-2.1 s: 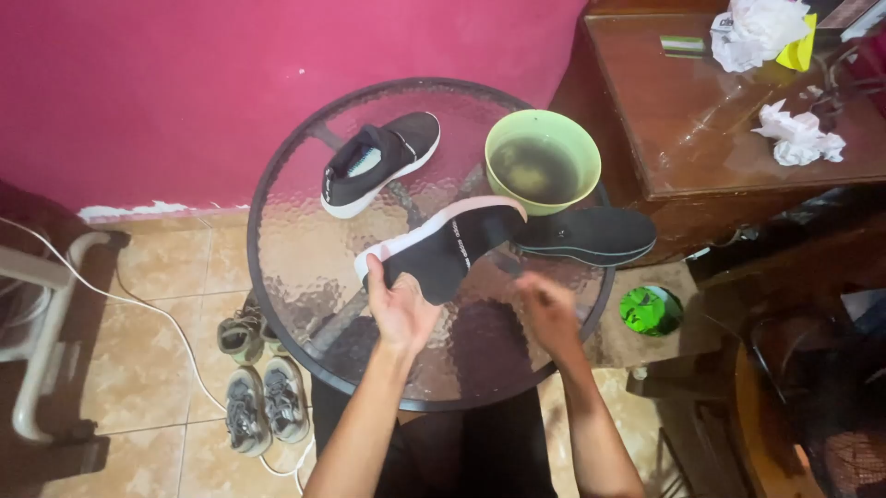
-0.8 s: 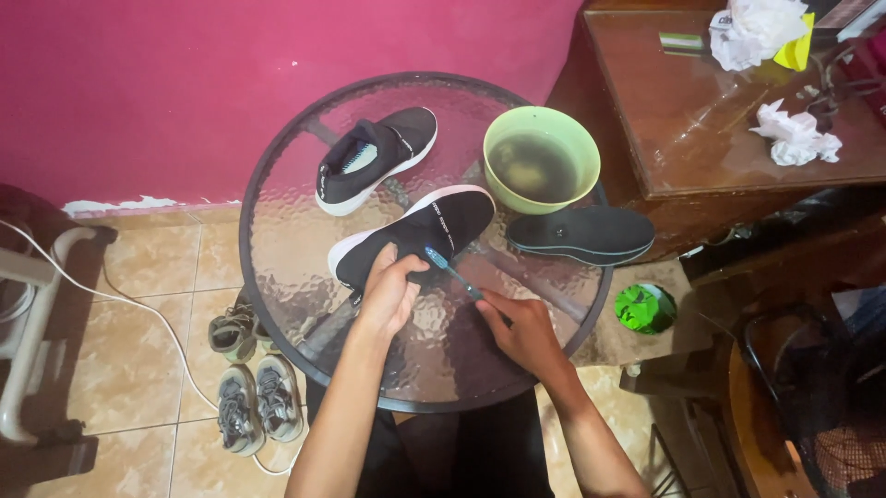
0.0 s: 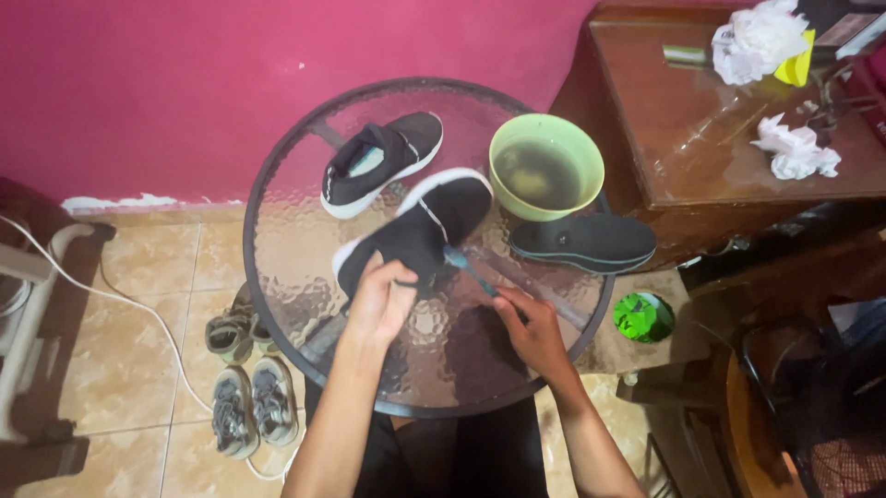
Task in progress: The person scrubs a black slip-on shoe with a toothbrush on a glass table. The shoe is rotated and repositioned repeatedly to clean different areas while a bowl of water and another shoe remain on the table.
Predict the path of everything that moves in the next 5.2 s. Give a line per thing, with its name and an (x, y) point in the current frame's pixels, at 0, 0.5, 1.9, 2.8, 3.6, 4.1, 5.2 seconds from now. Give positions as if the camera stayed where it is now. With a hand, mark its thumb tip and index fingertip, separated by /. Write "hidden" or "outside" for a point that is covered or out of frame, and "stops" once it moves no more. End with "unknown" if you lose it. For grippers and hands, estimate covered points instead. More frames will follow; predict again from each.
black slip-on shoe with pink-white sole: (415, 232) (434, 262) (434, 263) (434, 261) (439, 267) (433, 252) (455, 257)
blue toothbrush: (479, 278) (488, 263) (491, 297) (503, 269) (486, 295) (482, 303) (504, 292)
left hand: (416, 276)/(411, 240) (446, 273)/(447, 280) (451, 292)/(449, 273) (450, 251)/(447, 276) (462, 286)/(453, 278) (407, 243)/(414, 243) (338, 255)/(430, 239)
right hand: (498, 300)/(487, 290) (507, 291)/(499, 274) (509, 317)/(504, 307) (524, 290)/(515, 279) (510, 310)/(506, 300) (508, 314)/(505, 303) (525, 302)/(520, 299)

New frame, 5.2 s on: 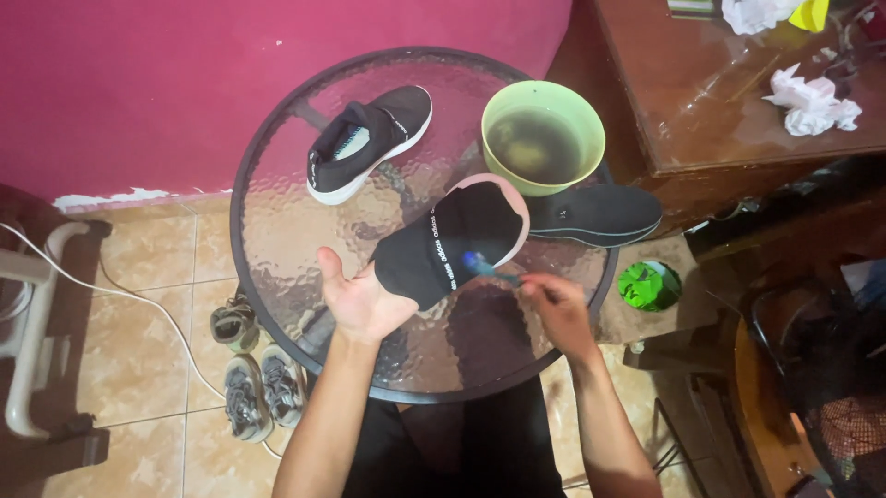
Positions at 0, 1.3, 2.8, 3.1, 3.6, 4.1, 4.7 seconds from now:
black slip-on shoe with pink-white sole: (446, 243) (430, 250) (442, 238) (430, 237) (433, 237) (429, 234) (426, 233)
blue toothbrush: (501, 275) (510, 238) (469, 247) (474, 232) (486, 248) stops
left hand: (322, 248)/(418, 226) (458, 297)/(438, 309) (406, 243)/(439, 258) (380, 235)/(410, 251) (440, 287)/(440, 276) (444, 272)/(438, 252) (428, 257)/(419, 250)
right hand: (524, 285)/(519, 281) (527, 270)/(512, 278) (473, 278)/(480, 282) (493, 266)/(493, 252) (503, 272)/(496, 277) (499, 281)/(494, 287) (500, 273)/(490, 275)

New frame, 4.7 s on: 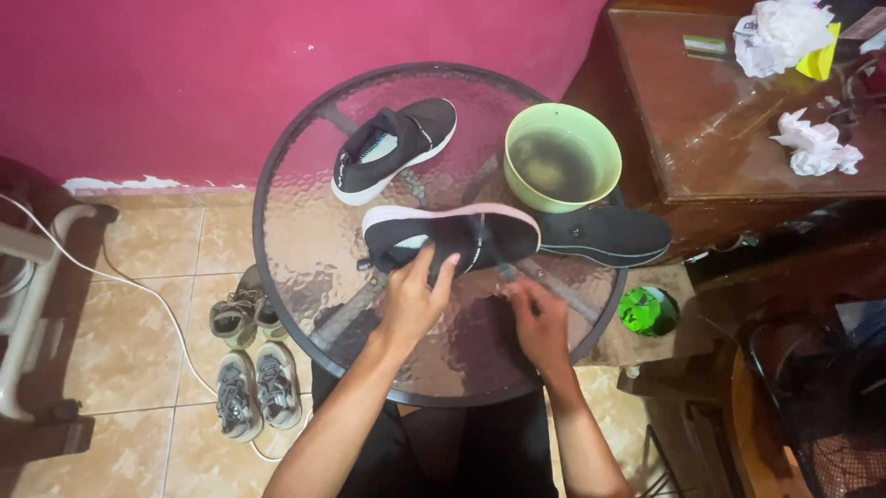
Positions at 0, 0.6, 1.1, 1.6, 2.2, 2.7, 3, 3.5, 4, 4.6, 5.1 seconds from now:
black slip-on shoe with pink-white sole: (450, 239) (448, 240) (447, 238) (448, 237) (448, 239) (446, 244) (442, 243) (465, 236) (467, 243) (459, 245) (460, 245)
blue toothbrush: (503, 263) (503, 259) (503, 253) (510, 245) (487, 253) (509, 248) (479, 250) (509, 240) (504, 244) (502, 244) (515, 244)
left hand: (450, 262)/(442, 255) (467, 267)/(442, 232) (463, 264)/(435, 223) (454, 276)/(441, 231) (465, 276)/(442, 232) (469, 272)/(448, 255) (469, 271)/(444, 249) (435, 202)/(484, 219) (433, 218)/(488, 221) (487, 261)/(463, 242) (483, 266)/(461, 237)
right hand: (517, 284)/(507, 285) (517, 284)/(512, 269) (515, 283)/(510, 269) (523, 280)/(519, 264) (502, 290)/(498, 274) (525, 279)/(517, 265) (498, 287)/(492, 271) (526, 281)/(519, 264) (517, 282)/(511, 265) (519, 282)/(513, 265) (527, 275)/(527, 252)

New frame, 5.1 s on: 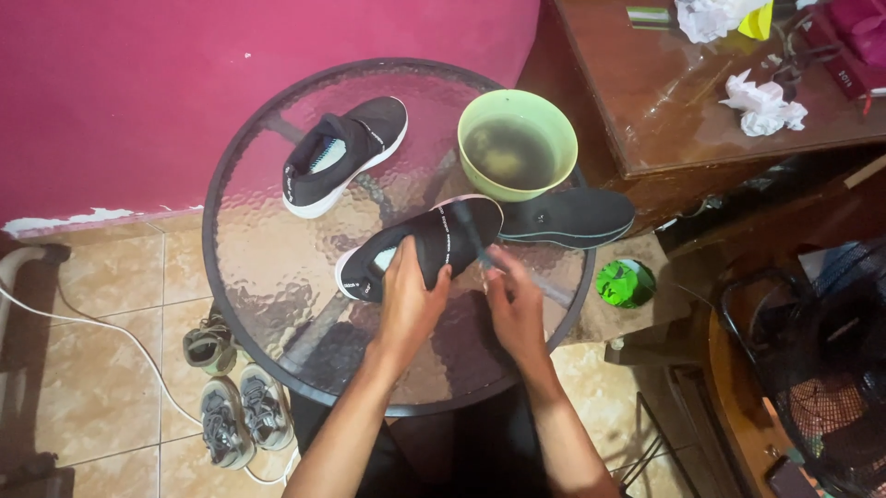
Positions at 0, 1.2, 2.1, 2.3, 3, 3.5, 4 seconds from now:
blue toothbrush: (476, 241) (457, 249) (463, 242) (483, 238) (464, 243) (480, 237) (485, 236)
left hand: (446, 267)/(421, 240) (440, 280)/(415, 240) (411, 241)/(404, 235) (425, 249)/(409, 227) (377, 244)/(387, 222) (371, 236)/(398, 223) (368, 236)/(397, 223)
right hand: (492, 271)/(489, 248) (481, 281)/(469, 266) (482, 279)/(474, 260) (499, 268)/(490, 243) (485, 283)/(476, 259) (496, 277)/(489, 253) (497, 274)/(494, 245)

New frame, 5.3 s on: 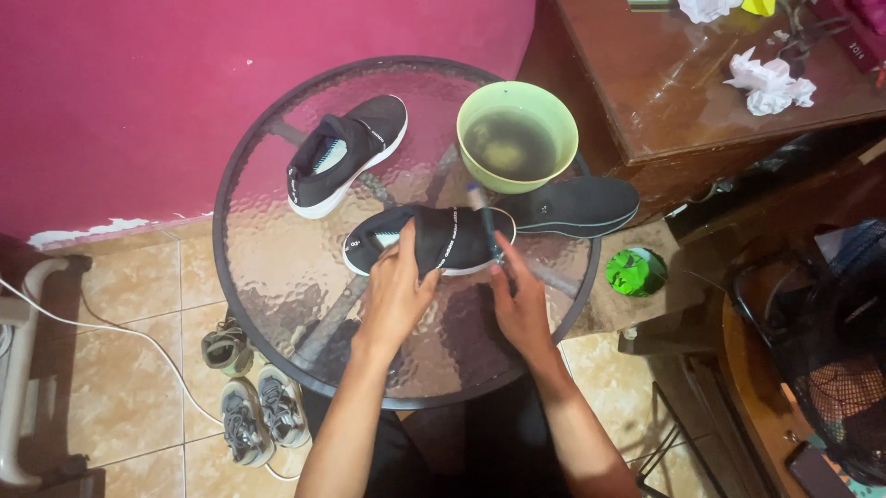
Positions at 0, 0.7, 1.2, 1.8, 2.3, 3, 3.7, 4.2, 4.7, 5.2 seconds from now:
black slip-on shoe with pink-white sole: (429, 241) (429, 243) (429, 243) (429, 244) (420, 239) (405, 238) (400, 239) (398, 238) (403, 240) (440, 247)
blue toothbrush: (489, 227) (480, 233) (485, 245) (482, 228) (489, 237) (473, 262) (485, 259) (481, 265) (458, 244) (479, 250)
left hand: (434, 275)/(415, 220) (444, 271)/(421, 233) (432, 264)/(418, 235) (450, 261)/(427, 245) (428, 249)/(414, 235) (412, 243)/(399, 226) (406, 243)/(393, 230) (402, 242)/(392, 230) (418, 261)/(409, 249) (465, 284)/(452, 286)
right hand: (497, 265)/(496, 232) (490, 272)/(487, 237) (491, 267)/(487, 237) (496, 266)/(490, 239) (499, 280)/(498, 246) (490, 302)/(485, 274) (502, 295)/(497, 267) (505, 301)/(498, 276) (485, 278)/(476, 253) (500, 282)/(493, 261)

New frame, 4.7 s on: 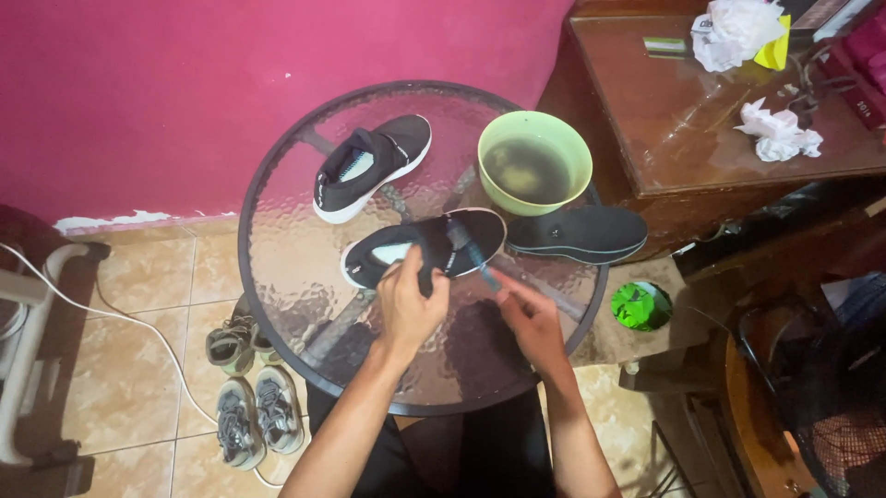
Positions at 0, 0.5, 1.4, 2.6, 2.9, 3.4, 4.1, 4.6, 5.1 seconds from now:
black slip-on shoe with pink-white sole: (424, 249) (457, 259) (471, 273) (465, 278) (446, 278) (439, 267) (439, 264) (429, 260) (423, 257)
blue toothbrush: (475, 257) (494, 265) (465, 301) (495, 296) (483, 290) (480, 268) (491, 258) (486, 251) (478, 249)
dark insole with light edge: (576, 232) (576, 232) (576, 232) (576, 244) (572, 260) stops
left hand: (435, 270)/(428, 258) (478, 296)/(465, 297) (483, 331)/(479, 343) (485, 329)/(479, 341) (475, 319)/(476, 334) (480, 311)/(469, 319) (482, 300)/(467, 319) (474, 296)/(458, 310) (473, 287)/(454, 314)
right hand: (498, 291)/(492, 267) (512, 297)/(506, 276) (486, 341)/(484, 308) (489, 316)/(482, 306) (491, 319)/(482, 310) (493, 292)/(483, 306) (502, 286)/(501, 266) (498, 290)/(499, 271) (493, 285)/(493, 264)

